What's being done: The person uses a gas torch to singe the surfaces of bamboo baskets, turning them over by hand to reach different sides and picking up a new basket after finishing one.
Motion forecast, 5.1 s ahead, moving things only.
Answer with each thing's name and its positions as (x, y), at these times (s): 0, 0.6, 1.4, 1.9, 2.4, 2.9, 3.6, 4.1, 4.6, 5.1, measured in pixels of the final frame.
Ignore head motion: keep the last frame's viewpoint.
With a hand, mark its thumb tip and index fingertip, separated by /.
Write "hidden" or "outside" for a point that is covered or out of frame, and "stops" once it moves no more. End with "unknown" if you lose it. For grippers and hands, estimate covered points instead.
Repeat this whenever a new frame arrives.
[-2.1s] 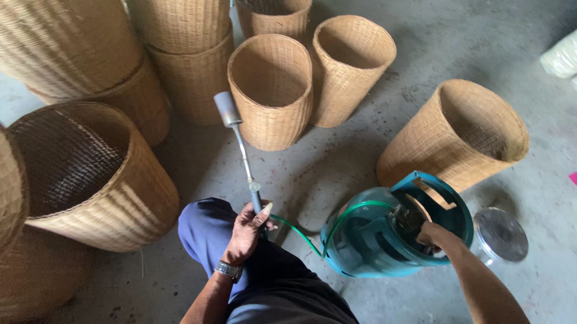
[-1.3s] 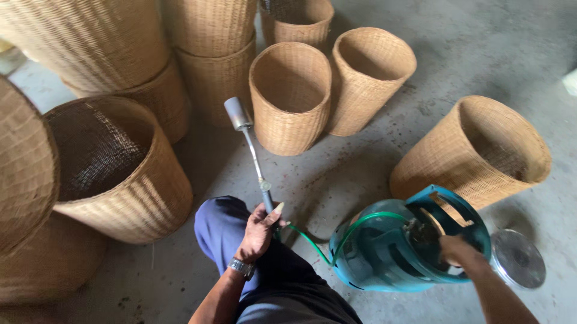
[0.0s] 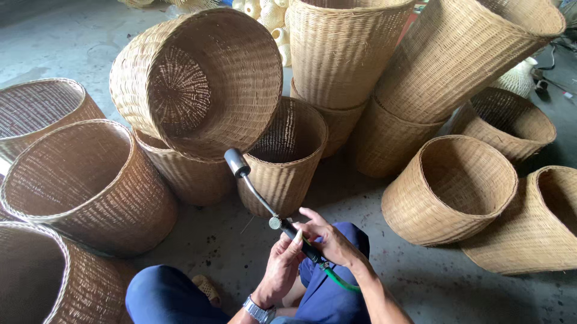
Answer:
gas torch with green hose: (267, 208) (298, 186) (293, 188) (294, 189) (312, 191) (315, 192) (314, 195) (316, 196) (314, 197) (315, 201)
red lighter: hidden (297, 211) (282, 230) (295, 223) (317, 232) (321, 236) stops
left hand: (297, 239)/(305, 233) (323, 231)/(320, 221) (299, 227)/(307, 217) (309, 217)/(318, 215) (333, 232)/(340, 225) (338, 233)/(343, 229) (339, 239)/(341, 227) (342, 241)/(342, 233) (340, 242)/(341, 233) (339, 240)/(340, 227)
right hand: (309, 242)/(298, 224) (323, 235)/(323, 210) (310, 237)/(312, 222) (321, 231)/(330, 218) (313, 207)/(324, 209) (316, 204)/(328, 211) (314, 207)/(337, 212) (325, 205)/(336, 218) (323, 208)/(333, 218) (332, 214)/(340, 213)

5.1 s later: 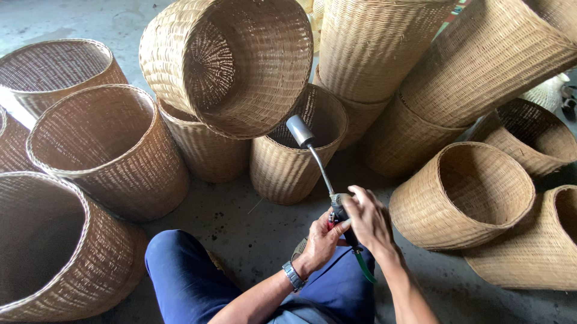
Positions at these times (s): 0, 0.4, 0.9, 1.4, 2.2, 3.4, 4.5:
gas torch with green hose: (328, 184) (345, 187) (360, 185) (353, 189) (342, 192) (376, 166) (382, 170)
red lighter: (332, 221) (325, 208) (293, 187) (284, 173) (264, 159) (307, 256) (388, 199)
left hand: (348, 222)/(350, 211) (339, 214)/(341, 200) (295, 191)/(301, 184) (287, 178)/(288, 170) (252, 144)/(273, 159) (311, 254)/(314, 262) (376, 202)/(386, 192)
right hand: (344, 197)/(351, 198) (356, 211)/(351, 216) (354, 218)/(356, 214) (354, 215)/(358, 215) (351, 219)/(354, 228) (371, 191)/(372, 201) (389, 203)/(384, 202)

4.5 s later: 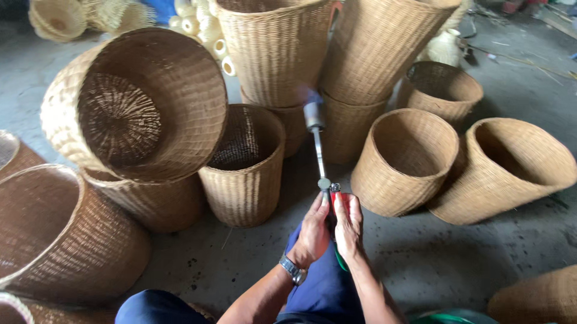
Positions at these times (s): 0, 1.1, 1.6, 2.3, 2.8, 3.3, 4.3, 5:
gas torch with green hose: (322, 169) (312, 180) (308, 181) (307, 183) (316, 203) (272, 156) (222, 142) (203, 145)
red lighter: (335, 194) outside outside outside hidden hidden hidden hidden
woven bamboo basket: (137, 105) (137, 105) (137, 105) (137, 105) (137, 105) (137, 105) (137, 105) (144, 116)
left hand: (326, 201)/(333, 188) (333, 210)/(333, 204) (328, 212)/(329, 207) (327, 218)/(328, 209) (344, 243)/(341, 228) (253, 228)/(248, 212) (173, 185)/(132, 190) (152, 197)/(127, 179)
right hand: (338, 198)/(334, 198) outside outside outside (357, 274)/(370, 228) (287, 181)/(291, 169) (240, 147)/(245, 148) (223, 151)/(227, 151)

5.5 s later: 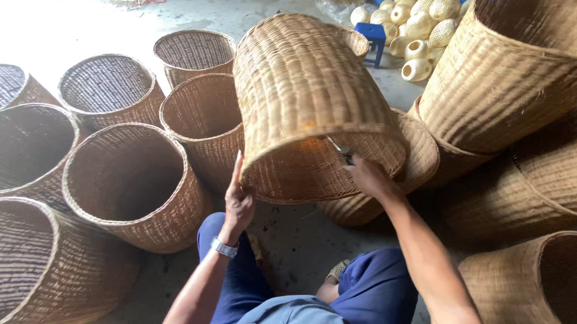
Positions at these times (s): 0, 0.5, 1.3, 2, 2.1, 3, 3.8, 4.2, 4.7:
gas torch with green hose: (338, 148) (348, 162) (367, 186) (383, 212) (397, 200) (337, 123) (315, 103) (299, 125) (323, 138)
woven bamboo basket: (314, 112) (317, 119) (320, 107) (319, 112) (321, 111) (319, 100) (320, 97) (316, 95) (313, 101)
left hand: (250, 191)/(238, 155) (247, 192)/(239, 163) (261, 178)/(246, 154) (258, 184)/(247, 155) (255, 180)/(245, 149) (256, 142)/(247, 118) (250, 133)/(244, 110) (241, 132)/(239, 115) (233, 136)/(230, 121)
right hand: (345, 164)/(349, 166) (334, 161)/(331, 156) (382, 213)/(385, 207) (395, 239)/(401, 224) (399, 237)/(405, 223) (339, 141)/(346, 144) (313, 117)/(319, 124) (313, 141)/(313, 148) (338, 174)/(331, 163)

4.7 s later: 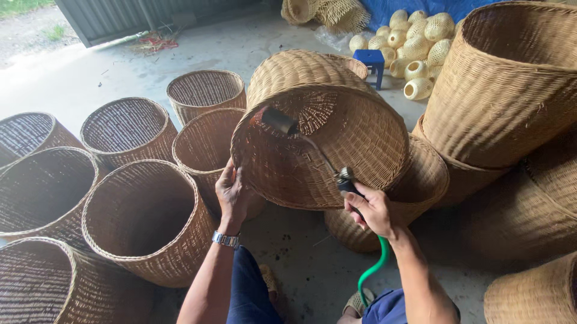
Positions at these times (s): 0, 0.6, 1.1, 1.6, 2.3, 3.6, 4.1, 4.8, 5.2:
gas torch with green hose: (330, 163) (356, 193) (484, 243) (477, 211) (415, 198) (334, 182) (355, 203) (354, 202) (351, 192)
woven bamboo basket: (318, 130) (319, 130) (332, 141) (328, 123) (328, 110) (326, 115) stops
left hand: (243, 166)/(240, 152) (257, 176)/(248, 160) (275, 207)/(265, 188) (262, 166)/(255, 146) (266, 138)/(272, 134) (345, 233)/(330, 199) (375, 247)/(369, 222) (374, 246)/(369, 221) (355, 254)/(345, 207)
right hand: (347, 197)/(340, 187) (379, 235)/(381, 221) (489, 301)/(498, 280) (470, 262)/(472, 237) (423, 234)/(426, 219) (344, 231)/(344, 230) (360, 254)/(366, 242) (358, 253)/(362, 241) (358, 232)/(356, 229)

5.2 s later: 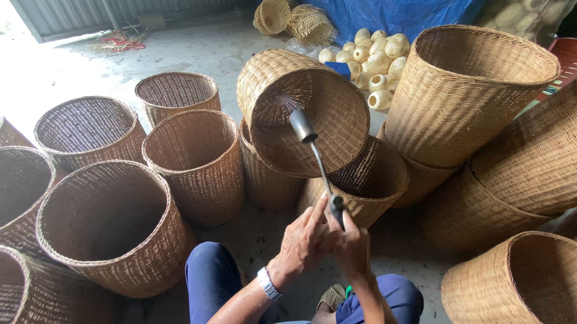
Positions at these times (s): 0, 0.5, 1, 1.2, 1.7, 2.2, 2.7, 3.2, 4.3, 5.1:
gas torch with green hose: (326, 183) (295, 173) (315, 201) (329, 202) (347, 204) (369, 195) (386, 181) (360, 127) (386, 130) (371, 177)
left hand: (331, 238)/(322, 194) (277, 260)/(269, 238) (278, 255)/(271, 237) (280, 251)/(273, 234) (268, 242)/(262, 228) (262, 244)/(256, 229) (258, 242)/(252, 229) (268, 248)/(261, 236) (318, 288)/(313, 285) (280, 224)/(275, 217)
right hand: (334, 220)/(332, 218) (307, 201)/(311, 193) (325, 227)/(328, 224) (336, 228)/(343, 228) (352, 226)/(359, 221) (372, 217)/(376, 219) (389, 203)/(394, 209) (363, 154)/(371, 162) (401, 161)/(394, 154) (380, 198)/(385, 197)

